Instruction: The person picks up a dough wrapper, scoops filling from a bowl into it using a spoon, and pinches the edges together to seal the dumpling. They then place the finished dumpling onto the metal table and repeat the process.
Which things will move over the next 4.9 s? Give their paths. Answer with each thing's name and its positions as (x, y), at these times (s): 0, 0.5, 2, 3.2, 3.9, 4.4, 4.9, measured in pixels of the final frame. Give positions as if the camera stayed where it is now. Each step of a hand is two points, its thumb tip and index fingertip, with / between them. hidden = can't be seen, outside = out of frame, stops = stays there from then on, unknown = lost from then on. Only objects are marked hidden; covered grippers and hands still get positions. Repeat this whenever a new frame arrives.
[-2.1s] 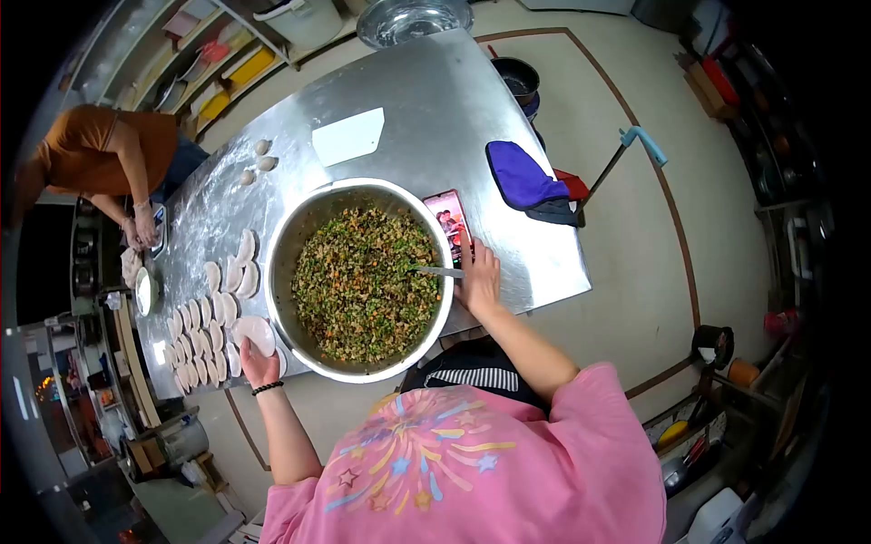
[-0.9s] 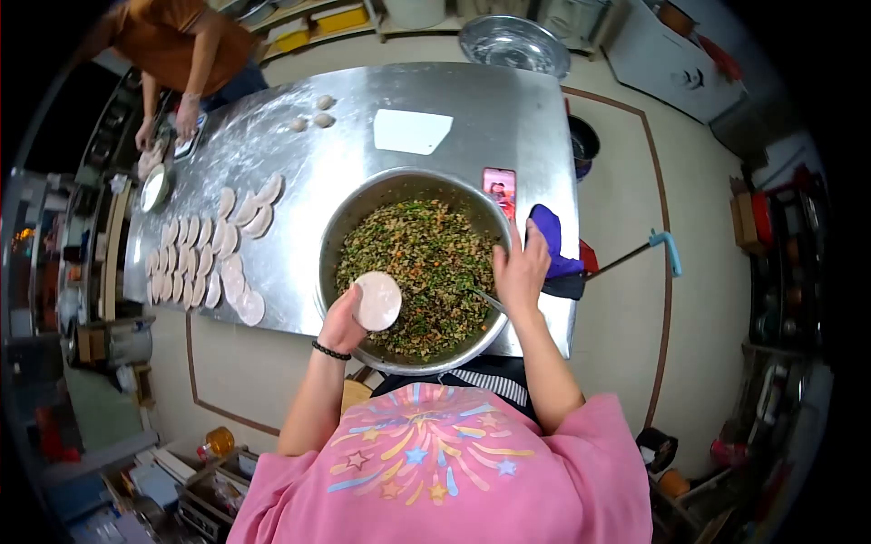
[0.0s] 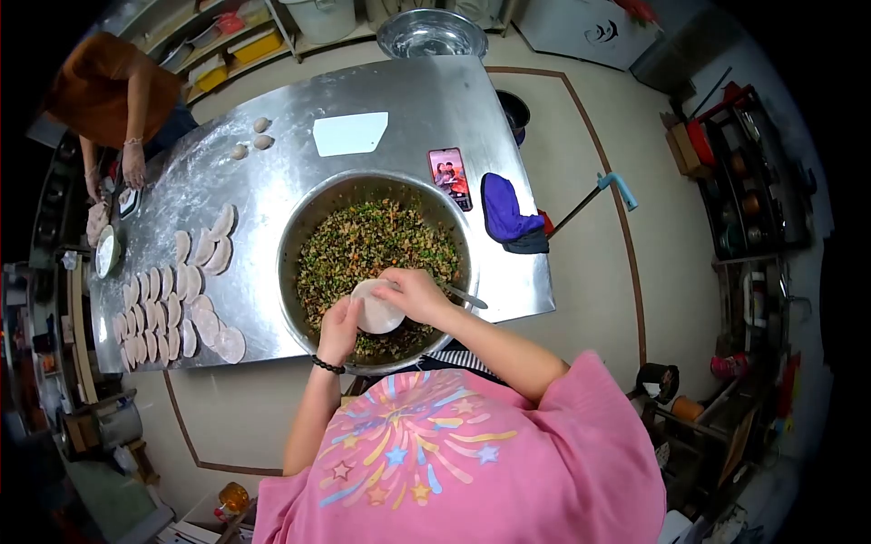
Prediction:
round dough wrapper: (377, 306) (385, 323) (392, 319) (389, 316) (388, 314) (387, 313) (377, 302)
left hand: (357, 299)/(367, 300) (361, 308)/(372, 308) (369, 309)/(377, 305) (374, 303)/(379, 301) (380, 303)/(385, 296) (380, 310)/(387, 302) (375, 304)/(371, 292)

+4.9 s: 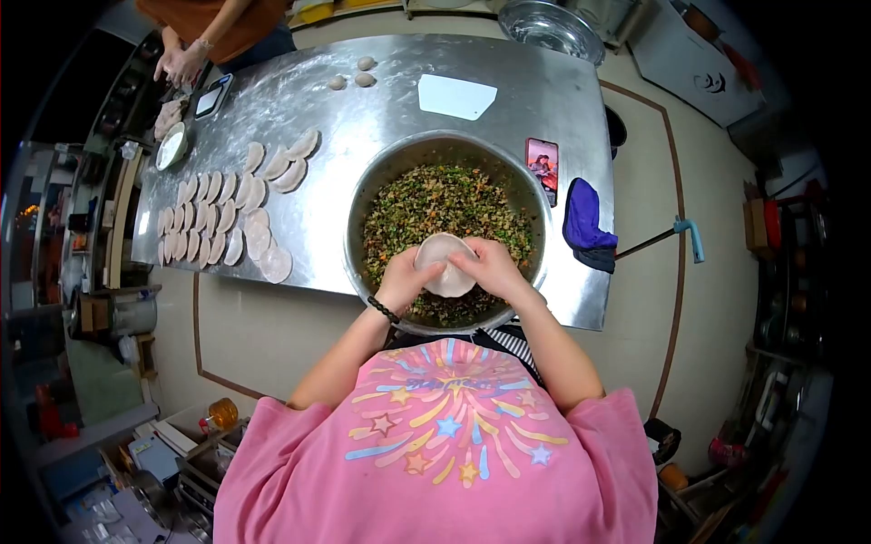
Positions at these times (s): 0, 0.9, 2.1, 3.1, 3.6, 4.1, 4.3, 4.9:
round dough wrapper: (445, 264) (414, 285) (411, 281) (395, 254) (419, 262) (425, 246) (419, 245) (391, 252)
metal spoon: (531, 288) (531, 288) (470, 231) (491, 232) (445, 243) (435, 261) (442, 236) (492, 217)
left hand: (442, 265)/(440, 253) (390, 256)/(431, 248) (395, 262)/(418, 254) (377, 236)/(395, 225) (400, 243)/(421, 234) (406, 221)/(429, 215) (401, 219)/(426, 211) (373, 237)/(390, 224)
right hand: (453, 256)/(454, 256) (432, 300)/(427, 281) (484, 236)/(475, 232) (520, 248)/(512, 235) (488, 254)/(473, 241) (498, 274)/(469, 260) (504, 264)/(474, 247) (516, 242)/(510, 226)

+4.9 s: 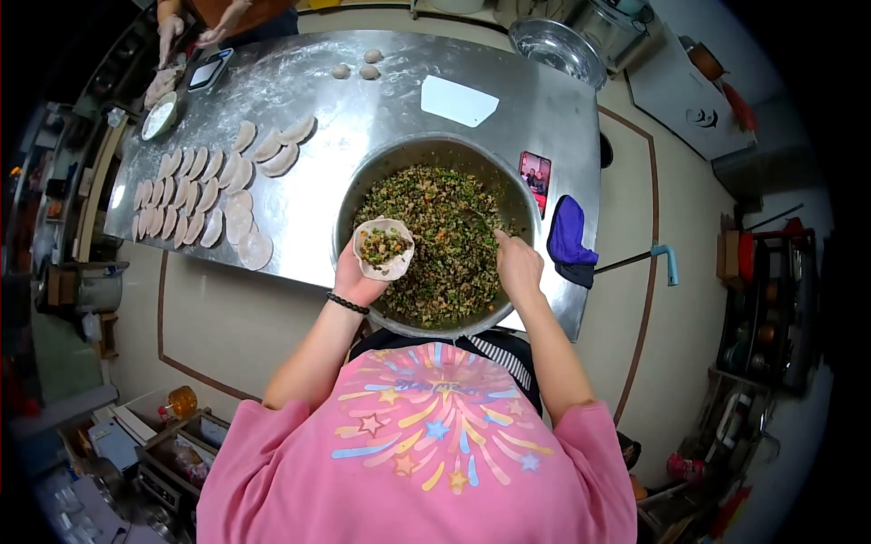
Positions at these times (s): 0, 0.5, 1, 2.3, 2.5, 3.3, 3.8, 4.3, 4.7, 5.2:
round dough wrapper: (382, 249) (409, 247) (427, 252) (461, 265) (458, 266) (465, 276) (468, 279) (470, 285) stops
metal spoon: (486, 224) (451, 226) hidden hidden hidden hidden hidden hidden hidden hidden
left hand: (365, 232)/(385, 220) (389, 223)/(414, 217) (396, 213)/(444, 219) (449, 285)/(455, 242) (449, 286)/(455, 243) (465, 297)/(471, 255) (469, 300)/(481, 263) (472, 307)/(484, 264) (479, 311)/(499, 247) (479, 322)/(497, 245)
right hand: (505, 250)/(501, 235) (484, 260)/(473, 241) (463, 289)/(454, 263) (495, 295)/(506, 269) (498, 286)/(504, 274) (502, 292)/(511, 282) (499, 297)/(511, 285) (501, 300)/(512, 286) (498, 302)/(508, 288) (486, 303)/(496, 291)

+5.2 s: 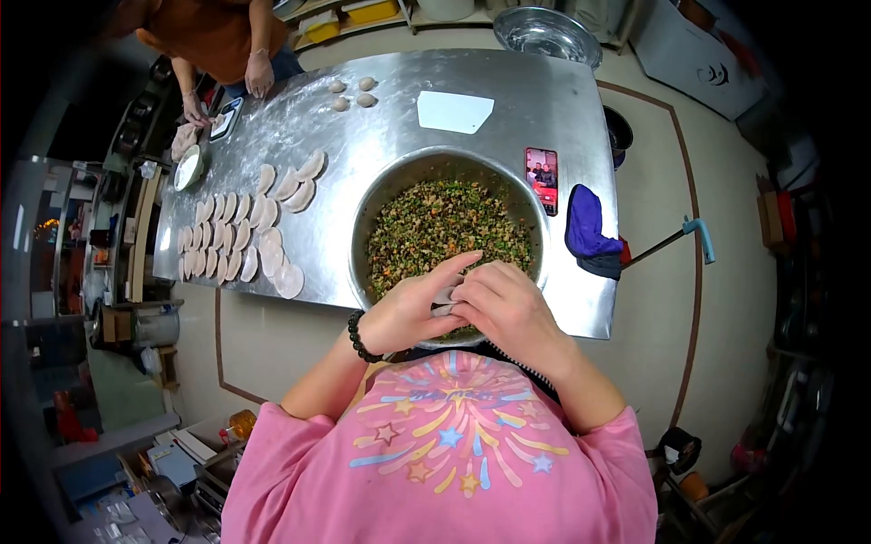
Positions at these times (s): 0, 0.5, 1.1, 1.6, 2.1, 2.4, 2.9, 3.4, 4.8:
round dough wrapper: (445, 296) (451, 269) (457, 279) (459, 288) (457, 289) (454, 287) (429, 222) (436, 228) (443, 260)
left hand: (465, 328)/(472, 251) (452, 305)/(464, 276) (455, 300)/(468, 261) (463, 308)/(472, 276) (459, 301)/(469, 271) (461, 303)/(468, 273) (395, 208)/(438, 195) (396, 215)/(437, 202) (409, 237)/(450, 233)
right hand: (463, 310)/(468, 297) (472, 281)/(482, 262) (468, 293)/(481, 274) (468, 303)/(479, 288) (460, 306)/(470, 295) (456, 303)/(464, 295) (452, 282)/(459, 282) (449, 271)/(462, 275) (460, 278)/(472, 272)

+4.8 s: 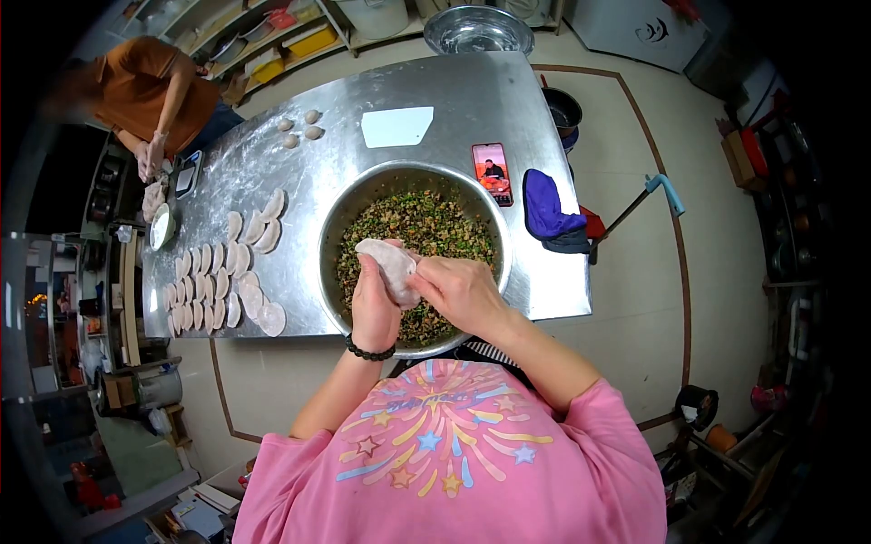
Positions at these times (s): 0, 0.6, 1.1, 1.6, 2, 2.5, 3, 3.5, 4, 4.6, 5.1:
round dough wrapper: (391, 269) (406, 281) (414, 290) (418, 302) (416, 309) (306, 283) (265, 269) stops
round dough wrapper: (250, 292) (250, 292) (250, 292) (250, 292) (250, 292) (250, 292) (250, 292) (248, 297) (234, 275) (358, 294) (413, 294)
left hand: (359, 255)/(398, 243) (383, 263)/(416, 261) (400, 274)/(423, 272) (408, 285)/(423, 284) (423, 307)/(425, 292) (297, 271)/(313, 267) (246, 273)/(243, 274) (250, 285)/(242, 285) (238, 270)/(245, 264) (351, 275)/(364, 282) (385, 283)/(399, 285)
right hand: (413, 283)/(424, 275) (420, 286)/(435, 281) (422, 282)/(440, 281) (422, 280)/(438, 278) (417, 286)/(425, 280) (426, 257)/(423, 247) (454, 283)/(455, 283) (443, 295)/(450, 295) (427, 294)/(434, 293) (361, 274)/(369, 272) (399, 283)/(401, 278)

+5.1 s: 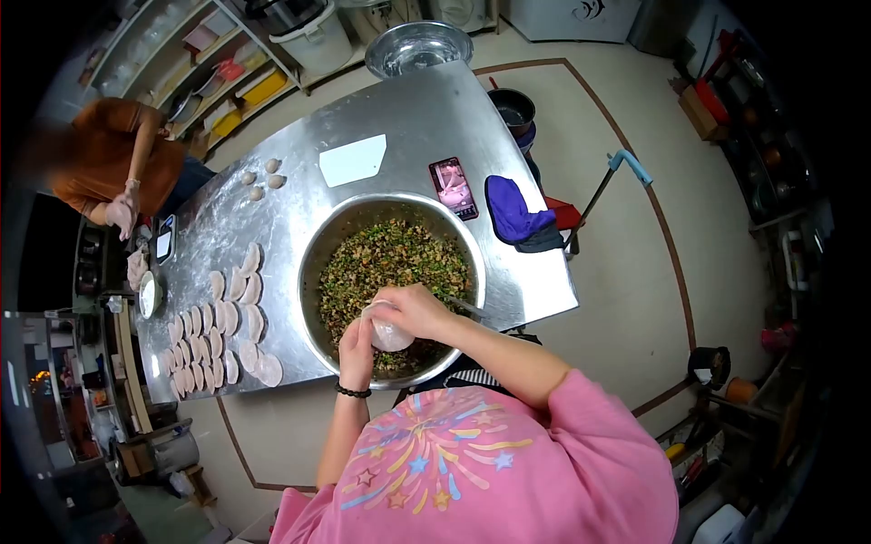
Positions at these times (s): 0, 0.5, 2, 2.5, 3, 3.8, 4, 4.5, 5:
round dough wrapper: (389, 326) (409, 327) (395, 336) (395, 334) (399, 338) (403, 349) (400, 348) (394, 341) (396, 336)
left hand: (364, 319)/(379, 319) (378, 324)/(391, 324) (364, 324)/(376, 325) (363, 323)/(375, 321) (378, 325)/(385, 321) (391, 332)/(397, 325) (389, 333)/(392, 324) (382, 324)/(390, 316) (386, 327)/(395, 320)
right hand: (375, 317)/(378, 312) (388, 313)/(389, 308) (373, 322)/(376, 315) (374, 319)/(377, 314) (377, 320)/(385, 317) (382, 328)/(390, 323) (384, 328)/(393, 323) (380, 318)/(388, 315) (385, 307)/(388, 307)

